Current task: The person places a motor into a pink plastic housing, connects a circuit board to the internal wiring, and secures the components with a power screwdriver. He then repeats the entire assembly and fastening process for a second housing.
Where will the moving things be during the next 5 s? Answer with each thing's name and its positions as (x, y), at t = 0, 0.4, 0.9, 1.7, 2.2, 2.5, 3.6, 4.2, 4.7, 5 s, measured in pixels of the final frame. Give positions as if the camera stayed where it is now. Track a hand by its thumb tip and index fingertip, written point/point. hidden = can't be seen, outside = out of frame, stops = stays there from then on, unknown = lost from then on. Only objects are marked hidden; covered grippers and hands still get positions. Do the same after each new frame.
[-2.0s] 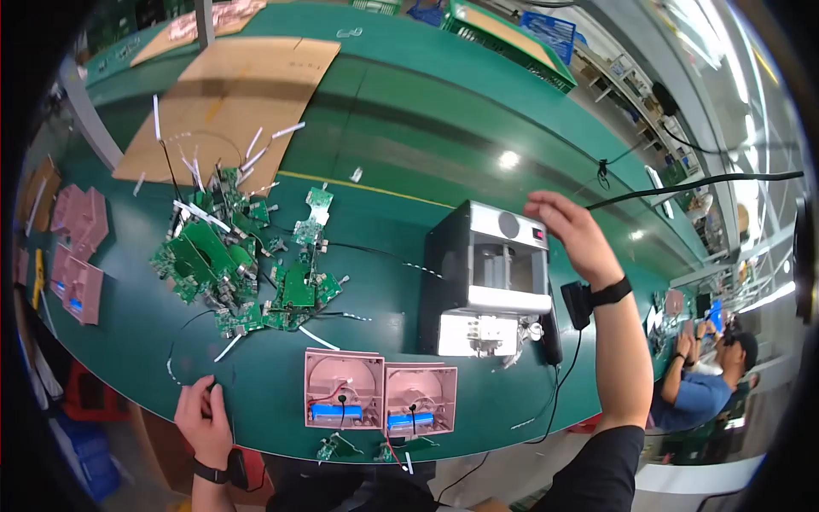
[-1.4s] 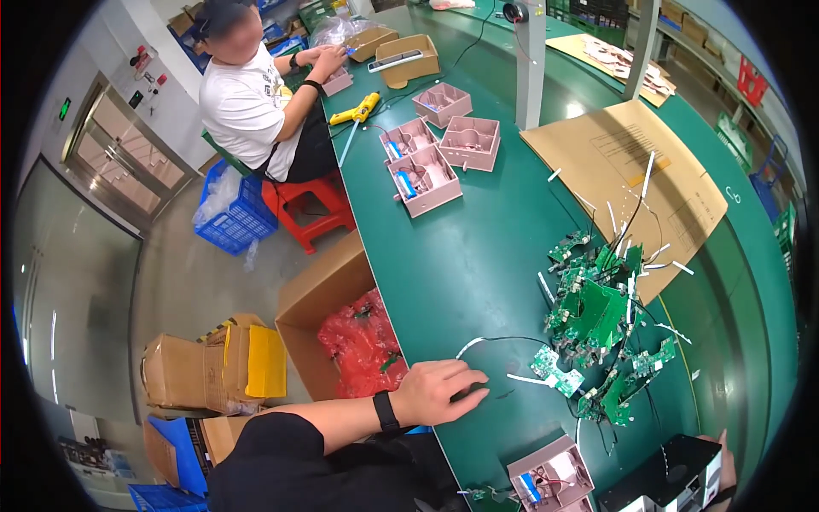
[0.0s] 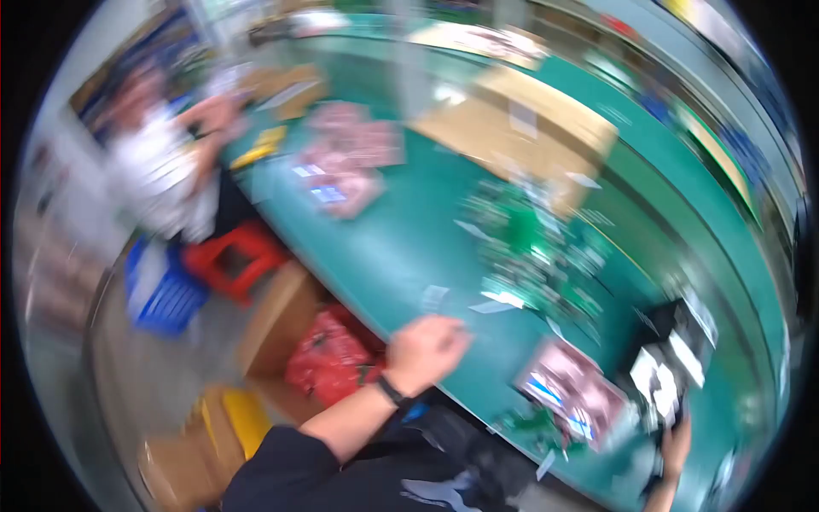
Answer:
black power screwdriver: hidden (694, 394) (681, 400) stops
small round motor: hidden hidden hidden hidden hidden hidden (598, 460) (573, 474) (599, 424) (590, 414)
left hand: (466, 335)/(460, 326) (443, 320)/(438, 314) (437, 322)/(433, 314) (423, 319)/(421, 310) (512, 485)/(518, 481) (525, 508)/(531, 503) (604, 426)/(613, 447) (568, 466)/(572, 472) (535, 470)/(552, 450) (532, 451)/(550, 441)
right hand: (670, 428)/(682, 409) (679, 414)/(690, 408) (675, 383)/(687, 370) (656, 420)/(665, 407) (645, 438)/(665, 414) (661, 438)/(671, 424) (597, 466)/(618, 439) (553, 481)/(584, 475) (594, 436)/(610, 420) (590, 425)/(600, 412)

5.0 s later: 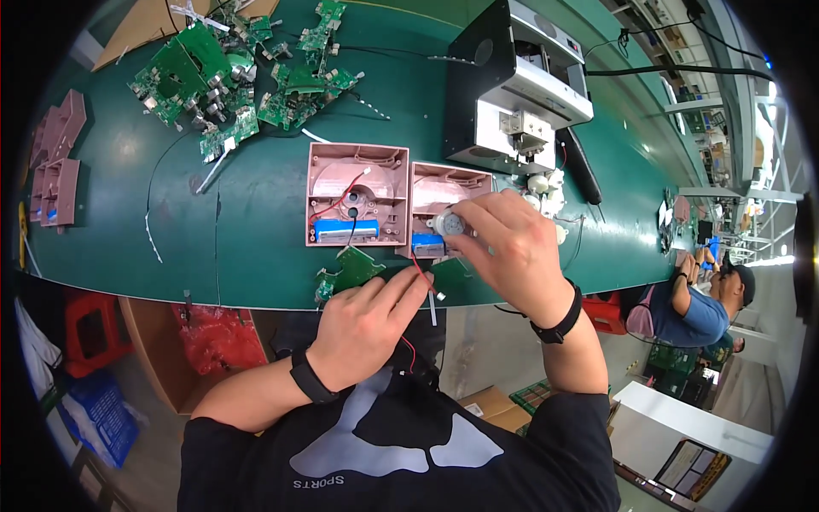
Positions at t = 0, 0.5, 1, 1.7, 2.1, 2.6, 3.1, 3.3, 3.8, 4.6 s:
pink plastic housing: (357, 196) (357, 196) (357, 196) (357, 196) (357, 196) (349, 192) (357, 191) (347, 183) (352, 196) (364, 193)
small round motor: hidden hidden (334, 315) (340, 331) (418, 232) (354, 205) (357, 203) (346, 194) hidden hidden
left hand: (407, 304)/(418, 281) (406, 310)/(420, 283) (279, 297)/(350, 243) (353, 348)/(321, 269) (349, 232)/(350, 158) (328, 188)/(322, 170) (319, 181)/(315, 172) (322, 182)/(314, 157) (349, 137)/(341, 122) (365, 139)/(345, 137)
right hand: (459, 235)/(462, 213) (464, 230)/(458, 220) (341, 322)/(326, 299) (344, 349)/(345, 323) (421, 260)/(428, 220) (374, 219)/(366, 196) (393, 221)/(375, 204) (395, 218)/(371, 194) (394, 228)/(369, 208) (408, 227)/(366, 202)

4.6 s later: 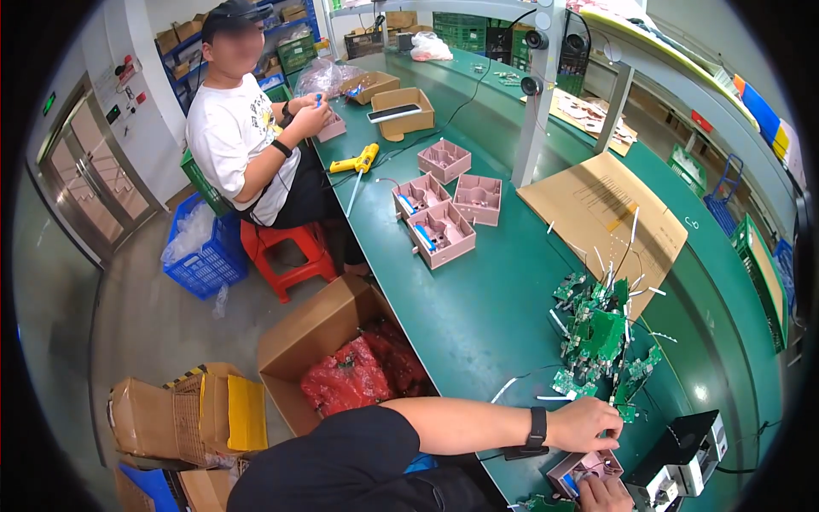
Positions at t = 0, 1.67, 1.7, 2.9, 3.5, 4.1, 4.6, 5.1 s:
black power screwdriver: outside outside outside (708, 504) outside outside hidden outside
pink plastic housing: (585, 471) (569, 460) (571, 461) (582, 470) (583, 469) (585, 467) (584, 470) (584, 480)
left hand: (611, 447)/(605, 437) (560, 454)/(597, 434) (561, 455)/(599, 433) (574, 470)/(608, 446) (579, 468)/(611, 441) (578, 469)/(610, 441) (577, 470)/(612, 445) (578, 479)/(611, 455)
right hand: (587, 502)/(588, 478) outside outside unknown

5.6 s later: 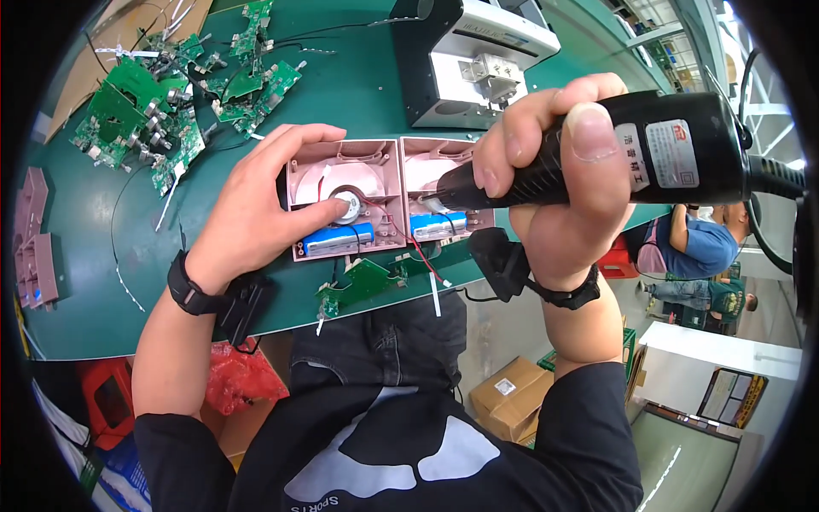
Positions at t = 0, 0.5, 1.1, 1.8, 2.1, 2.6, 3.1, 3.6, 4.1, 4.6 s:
black power screwdriver: (595, 154) (715, 108) (662, 202) (544, 116) (727, 120) (631, 61) (273, 256) (385, 130) (671, 144) (597, 154)
pink plastic housing: (346, 200) (346, 198) (355, 195) (360, 198) (351, 199) (350, 202) (353, 203) (359, 194) (350, 180) (343, 201)
green circuit board: (429, 260) (429, 260) (429, 260) (429, 260) (429, 260) (429, 260) (429, 260) (429, 260) (429, 260) (451, 262)
left hand: (339, 206)/(339, 140) (340, 213)/(339, 146) (345, 205)/(344, 138) (351, 206)/(350, 140) (344, 206)/(342, 140) (327, 182)/(328, 148) (342, 177)/(342, 146) (351, 176)/(348, 141) (417, 230)/(380, 228) (393, 224)/(371, 244)
right hand: (578, 109)/(544, 85) (698, 62)/(677, 56) (774, 190)/(688, 79) (475, 73)/(456, 61) (697, 45)/(642, 26) (678, 11)/outside (536, 24)/(304, 21) (444, 26)/(372, 46) (690, 116)/(674, 115) (610, 134)/(595, 132)

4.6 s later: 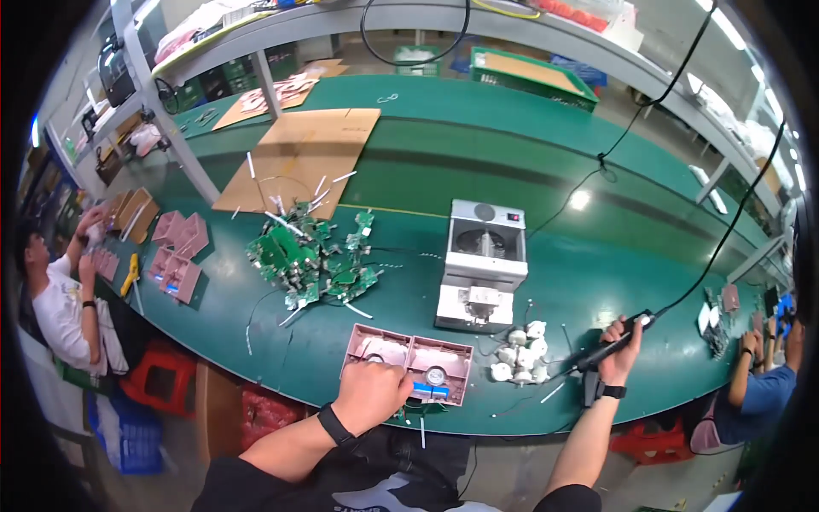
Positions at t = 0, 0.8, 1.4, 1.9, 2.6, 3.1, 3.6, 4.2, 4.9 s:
black power screwdriver: (616, 340) (606, 346) (610, 349) (602, 330) (576, 296) hidden hidden (548, 328) (548, 328)
pink plastic housing: (379, 355) (320, 158) (418, 171) (537, 199) stops
pink plastic housing: (439, 371) (384, 161) (447, 170) (569, 204) stops
small round motor: (436, 375) (373, 164) (392, 163) (412, 162) hidden hidden hidden hidden hidden
small round motor: (375, 360) hidden hidden (379, 163) hidden hidden hidden hidden hidden
green circuit board: (429, 408) (442, 257) (447, 182) (412, 183) stops
pink plastic housing: (162, 266) (162, 266) (162, 266) (162, 266) (169, 256) (150, 287) (300, 358) (315, 361) (338, 364)
pink plastic housing: (182, 280) (182, 280) (182, 280) (182, 280) (196, 268) (189, 291) (348, 386) (416, 383) (417, 374)
left hand: (406, 377)/(391, 384) (341, 167)/(319, 179) (439, 164)/(417, 165) (333, 249)/(331, 238) (174, 272)/(175, 270) (171, 295)/(172, 297) (314, 375)/(310, 363) (367, 390)/(370, 347) (295, 355)/(286, 326)
right hand: (637, 318)/(621, 318) (632, 325)/(618, 326) (632, 329)/(619, 328) (627, 309)/(606, 310) (583, 339)/(600, 325) (504, 400)/(519, 386) (355, 415)/(384, 377) (408, 390)/(436, 364) (469, 424)/(473, 427)

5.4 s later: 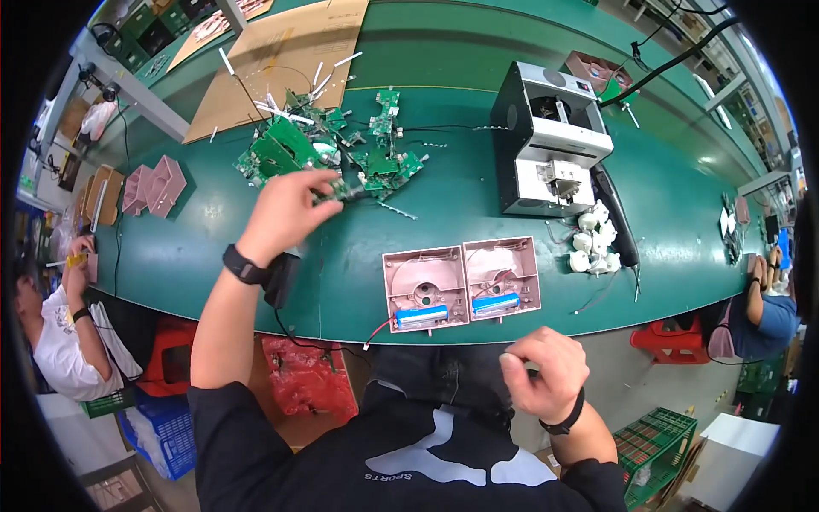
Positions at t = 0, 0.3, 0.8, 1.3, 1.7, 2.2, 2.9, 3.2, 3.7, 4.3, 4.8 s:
pink plastic housing: (500, 278) (500, 278) (500, 278) (500, 278) (511, 287) (512, 280) (536, 292) (586, 308) (570, 305) (517, 301) (508, 285)
green circuit board: (335, 187) (282, 147) (451, 396) (558, 448) (513, 445) (494, 432) (508, 375) (557, 392) (543, 421) (512, 356) (501, 339)
left hand: (328, 207)/(327, 173) (283, 165)/(282, 136) (430, 423)/(445, 368) (475, 323)/(500, 242) (480, 320)/(514, 245) (480, 322)/(504, 257) (502, 339)/(545, 276) (540, 359)/(605, 306) (555, 416)/(553, 278) (499, 351)/(507, 334) (484, 336)/(499, 342)
right hand: (504, 347)/(515, 349) (516, 327)/(524, 330) (470, 369)/(495, 335) (529, 423)/(578, 402) (502, 418)/(548, 400) (483, 416)/(527, 390) (509, 367)/(542, 331) (536, 385)/(580, 357) (542, 403)/(589, 361) (515, 355)/(537, 332) (508, 334)/(524, 313)

